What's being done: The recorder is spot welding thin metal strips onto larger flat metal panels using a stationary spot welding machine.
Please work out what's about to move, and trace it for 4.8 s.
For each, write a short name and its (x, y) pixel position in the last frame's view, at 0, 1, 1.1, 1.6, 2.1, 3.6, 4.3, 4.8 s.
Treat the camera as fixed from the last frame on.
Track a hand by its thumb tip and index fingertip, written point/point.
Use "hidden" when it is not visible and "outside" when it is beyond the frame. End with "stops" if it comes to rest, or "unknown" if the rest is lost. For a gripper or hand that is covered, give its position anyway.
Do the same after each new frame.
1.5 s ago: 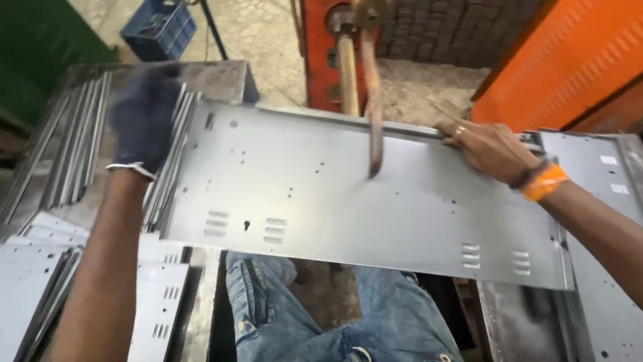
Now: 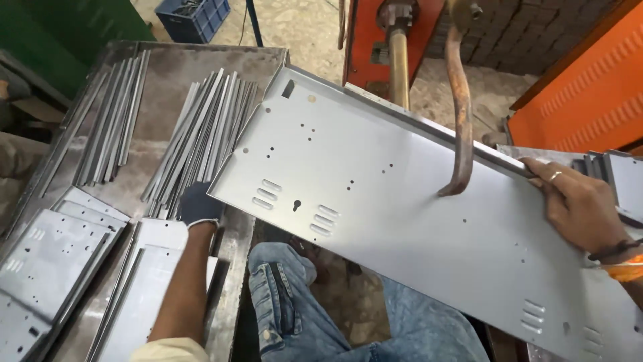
large flat metal panel with vents: (417, 211) (418, 216) (420, 212) (418, 209) (420, 214) (437, 209) (434, 213) (435, 226)
thin metal strip: hidden hidden hidden (270, 175) (463, 137) (431, 137) (436, 138) (445, 148)
left hand: (214, 192)/(212, 193) (223, 223)/(225, 217) (209, 218)/(210, 206) (105, 218)/(107, 202) (340, 155)/(331, 149) (284, 134)/(288, 123) (302, 143)/(298, 131) (301, 154)/(290, 145)
right hand: (548, 184)/(532, 161) (533, 172)/(518, 152) (529, 163)/(515, 146) (503, 130)/(490, 119) (502, 124)/(492, 118) (488, 137)/(489, 125) (484, 139)/(487, 131) (512, 152)/(522, 150)

